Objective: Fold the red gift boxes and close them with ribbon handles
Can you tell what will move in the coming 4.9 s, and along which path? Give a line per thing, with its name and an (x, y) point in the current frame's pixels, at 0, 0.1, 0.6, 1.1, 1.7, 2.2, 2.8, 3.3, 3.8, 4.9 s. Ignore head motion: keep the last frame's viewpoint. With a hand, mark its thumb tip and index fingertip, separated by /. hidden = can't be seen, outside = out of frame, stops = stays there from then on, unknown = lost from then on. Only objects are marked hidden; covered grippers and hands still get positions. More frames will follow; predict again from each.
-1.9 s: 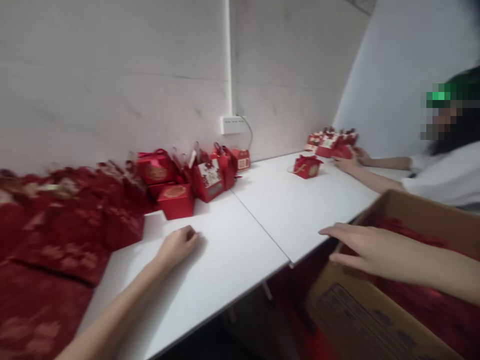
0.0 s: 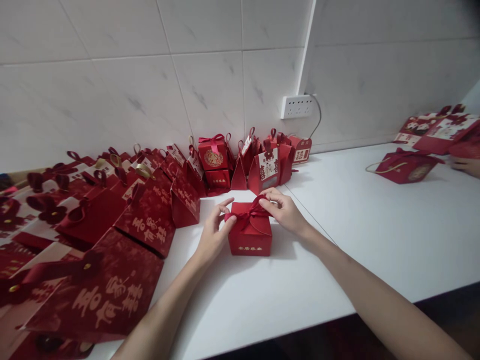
small red gift box with ribbon bow: (250, 229) (250, 230) (253, 234) (253, 234) (256, 234) (256, 234) (255, 235) (247, 233) (248, 231) (245, 241)
left hand: (234, 214)/(229, 219) (234, 214)/(229, 219) (231, 213)/(226, 219) (235, 215)/(222, 230) (238, 212)/(231, 222) (236, 211)/(225, 229) (232, 219)/(228, 229) (239, 215)/(229, 218) (242, 220)/(232, 227) (238, 214)/(232, 219)
right hand: (257, 200)/(262, 207) (258, 201)/(260, 201) (261, 208)/(269, 207) (264, 196)/(269, 213) (263, 204)/(269, 210) (266, 210)/(280, 219) (269, 215)/(284, 220) (236, 235)/(241, 220) (243, 234)/(241, 223) (242, 253)/(233, 236)

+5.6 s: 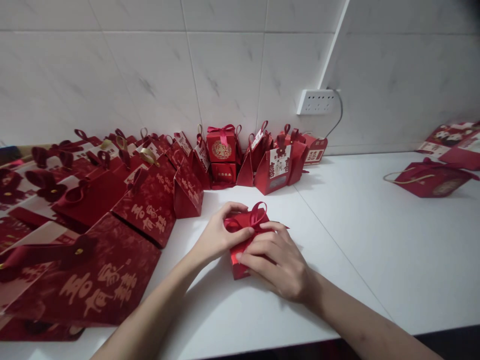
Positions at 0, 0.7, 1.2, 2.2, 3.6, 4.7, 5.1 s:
left hand: (252, 228)/(247, 212) (252, 226)/(247, 213) (253, 227)/(247, 212) (248, 222)/(241, 212) (235, 214)/(224, 225) (243, 218)/(220, 224) (247, 222)/(224, 220)
right hand: (248, 257)/(239, 261) (295, 217)/(281, 220) (273, 245)/(294, 259) (249, 207)/(257, 212) (255, 214)/(276, 226) (255, 216)/(277, 225) (261, 210)/(277, 228)

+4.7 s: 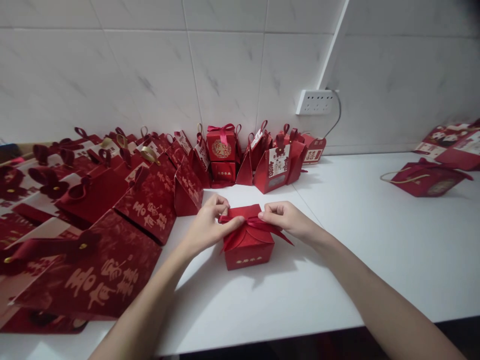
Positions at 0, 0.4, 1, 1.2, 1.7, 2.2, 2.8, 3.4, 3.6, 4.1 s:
left hand: (242, 215)/(220, 221) (246, 219)/(224, 218) (249, 221)/(238, 210) (249, 222)/(238, 210) (249, 224)/(239, 211) (252, 222)/(239, 212) (252, 222)/(238, 214) (235, 210)/(220, 223) (238, 217)/(222, 227) (234, 221)/(224, 223)
right hand: (254, 213)/(275, 222) (260, 207)/(275, 225) (261, 230)/(272, 235) (261, 237)/(283, 239) (260, 277)/(285, 314) (228, 267)/(228, 299) (275, 264)/(279, 294) (256, 211)/(270, 223) (258, 210)/(269, 225) (260, 214)/(274, 229)

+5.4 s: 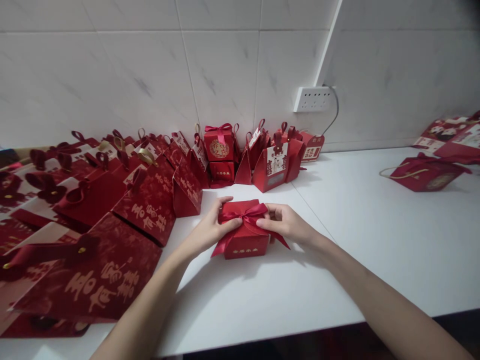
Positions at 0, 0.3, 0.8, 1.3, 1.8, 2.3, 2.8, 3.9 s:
small red gift box with ribbon bow: (245, 230) (242, 231) (242, 231) (242, 232) (269, 181) (255, 208) (251, 210) (243, 221)
left hand: (242, 216)/(233, 199) (239, 218)/(233, 197) (229, 228)/(235, 198) (219, 214)/(236, 195) (221, 198)/(228, 199) (215, 195)/(224, 197) (235, 208)/(230, 209) (252, 242)/(259, 237)
right hand: (253, 221)/(255, 221) (256, 230)/(259, 214) (260, 237)/(250, 200) (254, 242)/(251, 195) (288, 186)/(272, 192) (282, 201)/(271, 187) (257, 230)/(266, 187) (252, 244)/(260, 199)

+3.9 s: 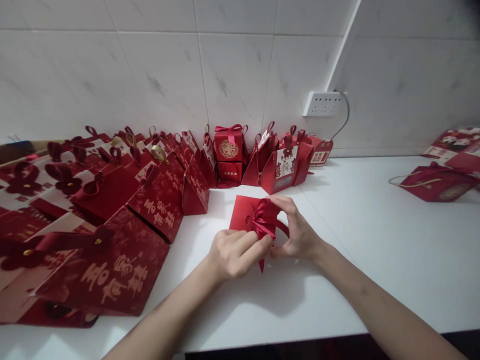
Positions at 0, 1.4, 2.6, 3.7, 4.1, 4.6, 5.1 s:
small red gift box with ribbon bow: (253, 221) (256, 223) (260, 232) stops
left hand: (264, 243)/(270, 238) (243, 215)/(242, 215) (244, 205)/(236, 219) (240, 215)/(241, 215) (242, 209)/(241, 211) (234, 212)/(234, 212) (236, 215)/(240, 216)
right hand: (261, 245)/(273, 199) (275, 206)/(279, 213) (272, 206)/(278, 213) (271, 207)/(278, 215) stops

